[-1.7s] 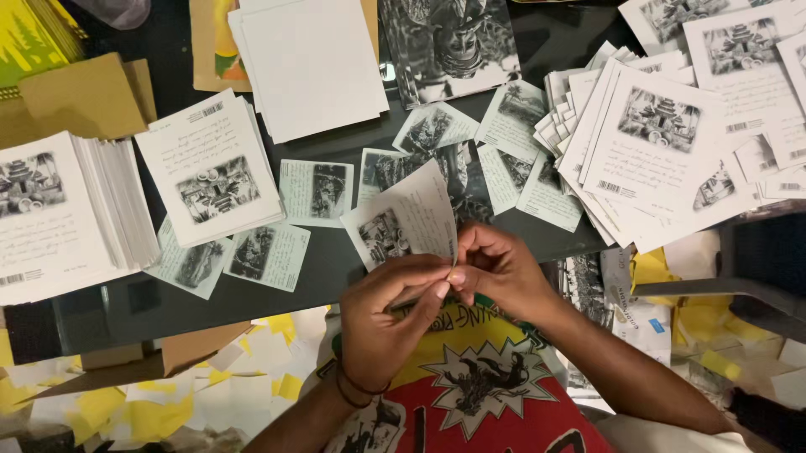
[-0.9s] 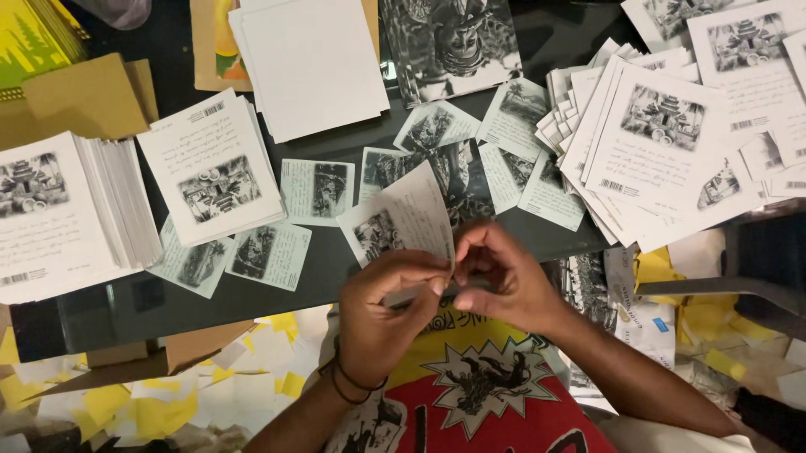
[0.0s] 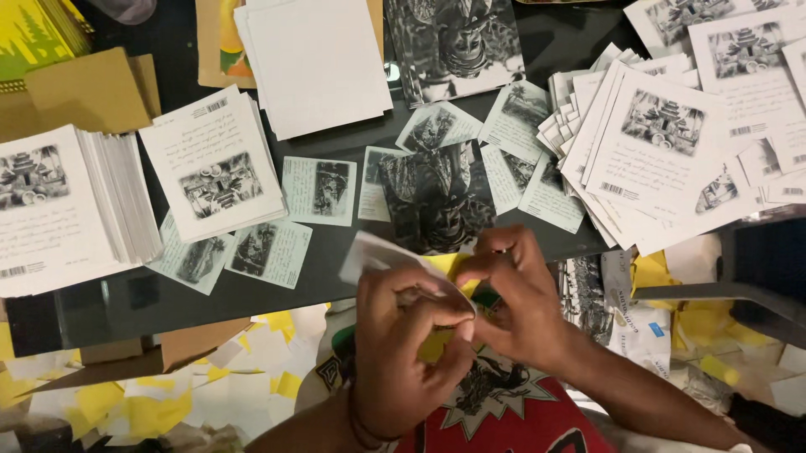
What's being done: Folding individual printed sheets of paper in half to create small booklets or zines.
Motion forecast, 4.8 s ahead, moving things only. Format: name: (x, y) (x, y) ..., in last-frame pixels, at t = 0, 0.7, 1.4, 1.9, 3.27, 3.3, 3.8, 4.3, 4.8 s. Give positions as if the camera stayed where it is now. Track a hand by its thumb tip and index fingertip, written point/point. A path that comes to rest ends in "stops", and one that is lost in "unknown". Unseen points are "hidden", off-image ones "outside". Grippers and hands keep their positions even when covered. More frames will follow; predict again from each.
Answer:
printed sheet with temple picture: (405, 267) (507, 282) (456, 227) (449, 195) (444, 188) stops
yellow backing paper: (441, 279) (425, 304) hidden hidden (452, 223) stops
left hand: (462, 317)/(457, 320) (462, 319)/(458, 270) (408, 224)/(413, 214) (404, 201)/(400, 188) (396, 191)/(395, 177) (396, 191)/(395, 178) (395, 188)/(392, 174) stops
right hand: (447, 306)/(460, 280) (560, 223)/(561, 214) (476, 182)/(484, 196) (493, 178)/(490, 172) (491, 173)/(489, 164) (491, 173)/(490, 165) (490, 173)/(489, 162) stops

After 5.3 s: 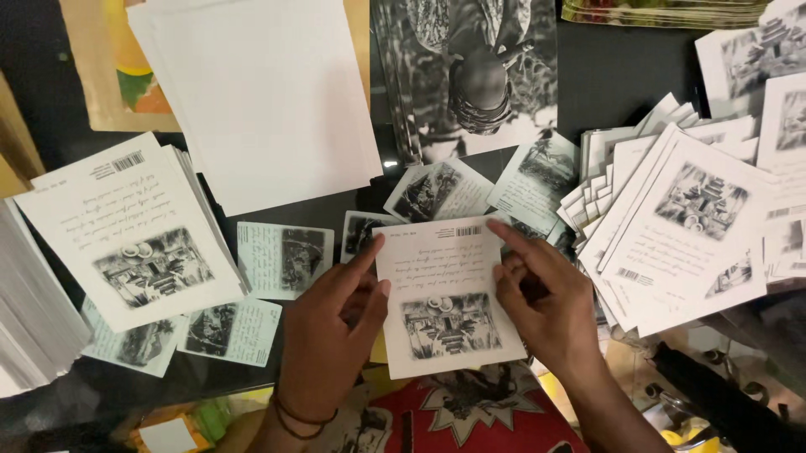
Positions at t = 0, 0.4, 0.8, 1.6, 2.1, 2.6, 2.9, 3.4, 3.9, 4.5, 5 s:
printed sheet with temple picture: (447, 296) (451, 309) (417, 313) (437, 341) (436, 339) (436, 342) (432, 346) (429, 346) (432, 351) (434, 361) (685, 275)
yellow backing paper: (467, 359) (472, 349) (478, 336) hidden hidden hidden hidden hidden hidden hidden hidden
left hand: (386, 287)/(377, 235) (414, 304)/(428, 276) (401, 351)/(379, 326) (417, 397)/(420, 391) (408, 416)/(414, 410) (402, 417)/(419, 404) (394, 423)/(418, 413) (393, 419)/(419, 409) (395, 423)/(418, 411) (433, 446)/(434, 443) (274, 404)/(243, 390)
right hand: (501, 270)/(494, 226) (491, 287)/(506, 223) (472, 358)/(499, 353) (400, 437)/(429, 432) (344, 388)/(382, 393) (348, 366)/(383, 378) (409, 294)/(427, 326) (402, 287)/(439, 319) (401, 335)/(432, 355) (504, 392)/(524, 389) (760, 339)/outside

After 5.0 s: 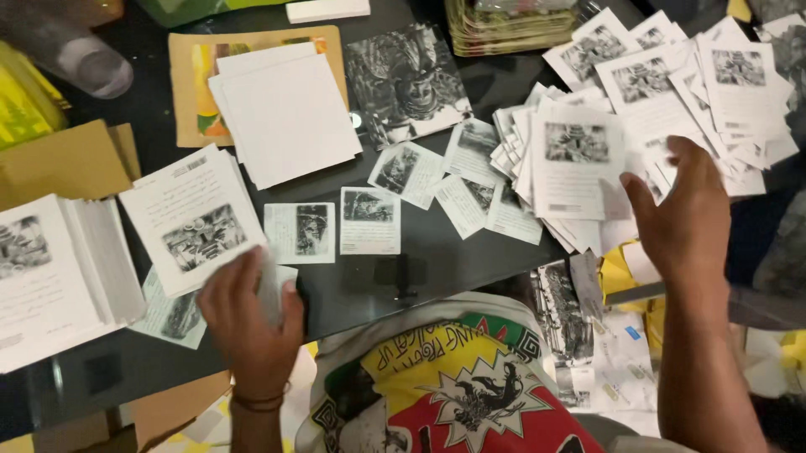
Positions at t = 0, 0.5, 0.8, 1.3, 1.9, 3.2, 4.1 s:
printed sheet with temple picture: (193, 220) (193, 220) (193, 222) (178, 220) (404, 272) (377, 237) (373, 236)
blank white sheet: (291, 120) (291, 120) (286, 120) (421, 215) stops
left hand: (289, 283)/(267, 255) (234, 266)/(221, 248) (225, 269)/(224, 255) (197, 263)/(203, 255) (433, 316)/(407, 264) (417, 285)/(417, 271) (389, 277)/(392, 276)
right hand: (630, 174)/(654, 149) (310, 173)/(304, 154) (310, 155)/(312, 160) (423, 249)/(416, 242) (433, 264)/(430, 251) (422, 278)/(426, 275) (448, 274)/(439, 279)

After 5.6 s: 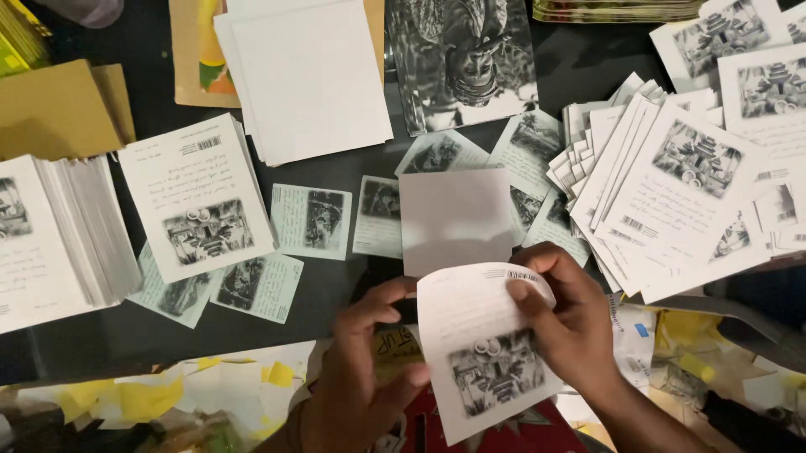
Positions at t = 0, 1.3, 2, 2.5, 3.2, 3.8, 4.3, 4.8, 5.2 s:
printed sheet with temple picture: (489, 350) (468, 245) (468, 248) (468, 248) (467, 248) (467, 243) (471, 244) (422, 257) (408, 279)
white backing paper: hidden hidden hidden hidden hidden hidden hidden (476, 248) (443, 249)
left hand: (410, 362)/(390, 304) (413, 205)/(410, 191) (411, 207)/(408, 192) (409, 206)/(406, 191) (409, 209)/(406, 192) (410, 204)/(405, 179) (401, 209)/(409, 172) (435, 283)/(406, 230) (431, 343)/(410, 294)
right hand: (517, 285)/(523, 287) (510, 196)/(507, 190) (510, 190)/(505, 189) (510, 188)/(504, 188) (509, 188)/(506, 187) (506, 182)/(500, 174) (502, 200)/(513, 151) (553, 223)/(547, 208) (473, 282)/(502, 240)

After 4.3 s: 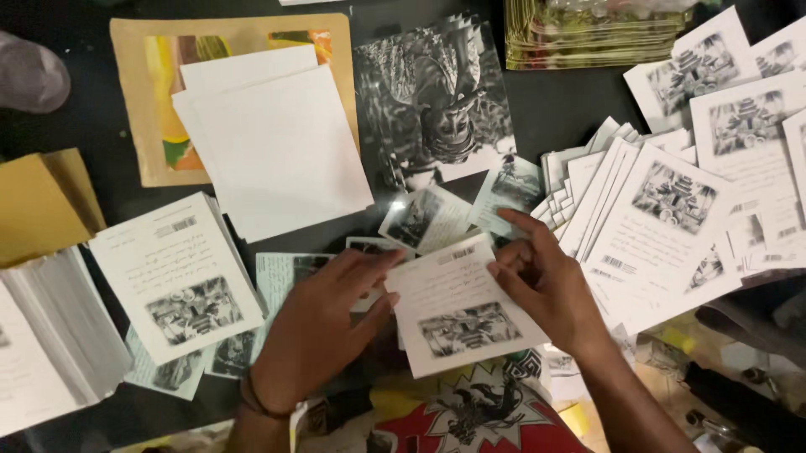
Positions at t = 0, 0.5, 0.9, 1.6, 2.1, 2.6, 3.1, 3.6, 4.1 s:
printed sheet with temple picture: (463, 305) (416, 318) (404, 334) (435, 328) (433, 327) (433, 320) (433, 321) (434, 336) (412, 330)
white backing paper: hidden (470, 325) (437, 316) (463, 237) hidden hidden hidden hidden hidden
black-and-white portrait photo: (437, 103) (437, 103) (437, 103) (437, 103) (437, 103) (437, 103) (437, 103) (437, 103) (442, 128)
left hand: (392, 294)/(397, 249) (431, 356)/(399, 305) (432, 404)/(408, 362) (396, 422)/(415, 402) (410, 426)/(409, 380) (398, 418)/(414, 393) (398, 419)/(413, 392) (433, 422)/(456, 413) (411, 422)/(427, 405)
right hand: (492, 269)/(499, 215) (544, 302)/(536, 285) (469, 344)/(494, 305) (549, 209)/(536, 219) outside (360, 379)/(390, 384) (396, 371)/(420, 386) (445, 240)/(446, 214) (454, 211)/(446, 220)

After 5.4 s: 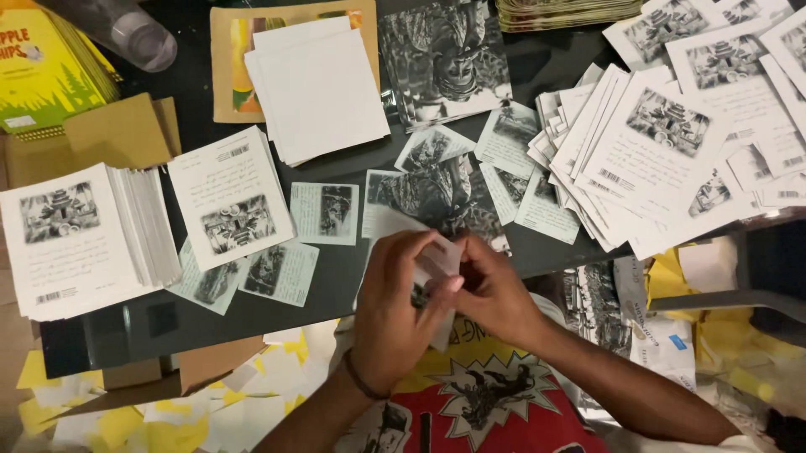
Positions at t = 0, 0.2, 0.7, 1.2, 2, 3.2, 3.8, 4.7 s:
printed sheet with temple picture: (422, 271) (387, 247) (395, 245) (401, 244) (400, 245) (384, 255) (431, 309) (478, 318)
black-and-white portrait photo: (443, 205) (443, 205) (443, 205) (443, 205) (443, 205) (443, 205) (443, 205) (418, 198)
left hand: (448, 275)/(426, 238) (444, 276)/(437, 244) (451, 285)/(443, 268) (443, 285)/(447, 272) (438, 280)/(442, 267) (430, 279)/(432, 280) (434, 328)/(439, 316) (406, 255)/(407, 217)
right hand: (439, 284)/(445, 268) (436, 305)/(429, 273) (454, 277)/(450, 274) (451, 275)/(458, 274) (447, 276)/(458, 271) (446, 282)/(448, 266) (467, 307)/(473, 291) (481, 252)/(487, 258)

